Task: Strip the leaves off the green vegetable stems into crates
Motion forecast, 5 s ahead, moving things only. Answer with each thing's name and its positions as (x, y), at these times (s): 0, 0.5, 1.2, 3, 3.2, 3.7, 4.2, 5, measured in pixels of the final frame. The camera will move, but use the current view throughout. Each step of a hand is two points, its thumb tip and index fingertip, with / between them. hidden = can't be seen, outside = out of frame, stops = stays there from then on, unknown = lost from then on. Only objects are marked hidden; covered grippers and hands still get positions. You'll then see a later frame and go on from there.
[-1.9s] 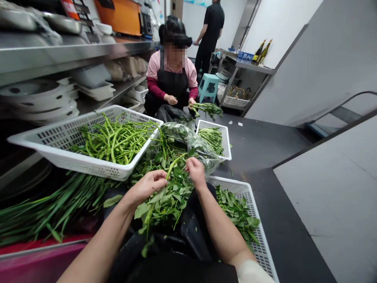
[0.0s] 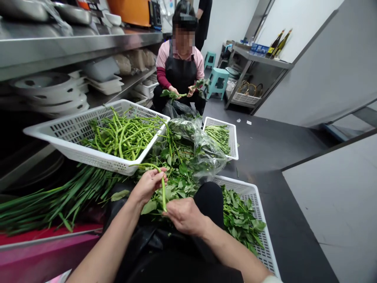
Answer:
leafy water spinach stem: hidden hidden (160, 181) (172, 169) (175, 169) (166, 162) (170, 170) (173, 177)
left hand: (168, 174)/(167, 171) (174, 176)/(174, 174) (152, 185)/(157, 189) (171, 153)/(165, 154) (168, 154)/(164, 155) unknown
right hand: (162, 214)/(171, 220) (178, 221)/(183, 230) (170, 177)/(170, 180) (176, 182)/(176, 187) (182, 180)/(183, 186) (167, 181)/(171, 186) (236, 203)/(234, 206) (188, 157)/(187, 159)

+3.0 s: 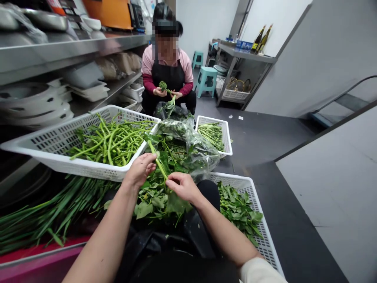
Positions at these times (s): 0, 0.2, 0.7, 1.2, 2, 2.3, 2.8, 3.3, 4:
leafy water spinach stem: (162, 171) (165, 170) (156, 164) (161, 171) (164, 178) (162, 176) (160, 178) (143, 171) (152, 172)
right hand: (167, 183)/(168, 188) (174, 180)/(175, 186) (159, 183)/(163, 187) (228, 197)/(227, 200) (179, 156)/(179, 159) (164, 178)/(158, 168) (169, 167)/(168, 162) (182, 159)/(181, 154) (164, 170)/(165, 178)

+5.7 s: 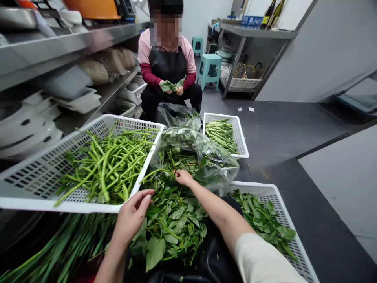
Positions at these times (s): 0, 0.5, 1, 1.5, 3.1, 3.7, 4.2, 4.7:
leafy water spinach stem: (168, 172) (176, 182) (174, 213) (172, 217) (179, 249) (172, 238) (164, 245) (160, 242)
left hand: (152, 195)/(153, 194) (185, 183)/(182, 184) (168, 192)/(171, 192) (176, 219)/(174, 210) outside (166, 268)/(165, 275) outside unknown
right hand: (176, 178)/(176, 177) (175, 167)/(181, 166) (193, 245)/(192, 246) (195, 233)/(202, 244) (200, 210)/(205, 213) (184, 210)/(187, 213) (182, 203)/(183, 202) (191, 210)/(182, 218)

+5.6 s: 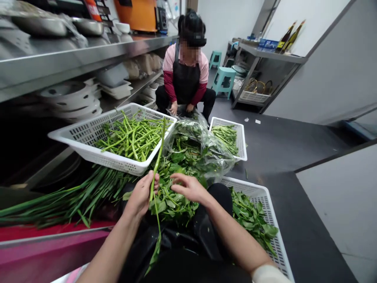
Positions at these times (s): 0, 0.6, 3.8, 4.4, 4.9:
leafy water spinach stem: (155, 171) (155, 142) hidden hidden hidden
left hand: (159, 170)/(158, 181) (151, 163)/(154, 171) (188, 161)/(188, 157) (180, 180)/(179, 175) unknown
right hand: (171, 191)/(170, 181) (158, 188)/(158, 195) (233, 220)/(234, 219) (215, 154)/(212, 154) (195, 150)/(194, 149)

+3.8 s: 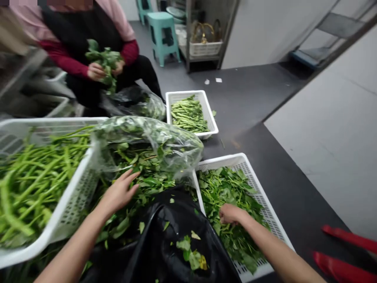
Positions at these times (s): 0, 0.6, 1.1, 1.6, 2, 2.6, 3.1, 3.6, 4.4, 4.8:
bundle of water spinach: hidden (140, 163) (140, 163) (140, 163) (133, 164) (121, 148) (40, 162) (98, 196) (105, 204) (99, 215)
orange rubber band: hidden hidden hidden hidden hidden (142, 155) (41, 139) (101, 189) (101, 186) (105, 192)
clear plastic bag: (153, 143) (145, 144) (143, 142) (140, 140) (129, 145) (125, 153) stops
left hand: (137, 184)/(139, 174) (144, 204)/(143, 195) unknown
right hand: (219, 214)/(220, 212) (175, 151)/(172, 151) (146, 158)/(144, 156) (160, 169)/(161, 153) (135, 192)/(129, 176) (137, 160)/(141, 149) (36, 154)/(58, 135) (107, 191)/(112, 158) (111, 178)/(113, 176) (116, 184)/(117, 183)

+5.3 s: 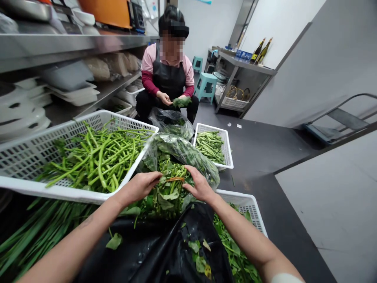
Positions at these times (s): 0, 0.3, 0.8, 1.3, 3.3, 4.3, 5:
orange rubber band: (175, 179) (173, 180) (173, 180) (173, 184) (183, 187) (182, 197) hidden
leafy water spinach stem: hidden hidden hidden hidden hidden (168, 163) (127, 195)
left hand: (158, 180)/(163, 179) (155, 183)/(163, 180) (155, 179)/(161, 179) (157, 179)/(168, 179) (170, 177)/(171, 171) (173, 166)/(168, 173) (143, 190)/(140, 192)
right hand: (183, 184)/(183, 164) (183, 183)/(178, 165) (185, 175)/(177, 172) (182, 179)/(178, 181) (182, 186)/(183, 184) (184, 203)/(180, 195) (162, 230)/(165, 228)

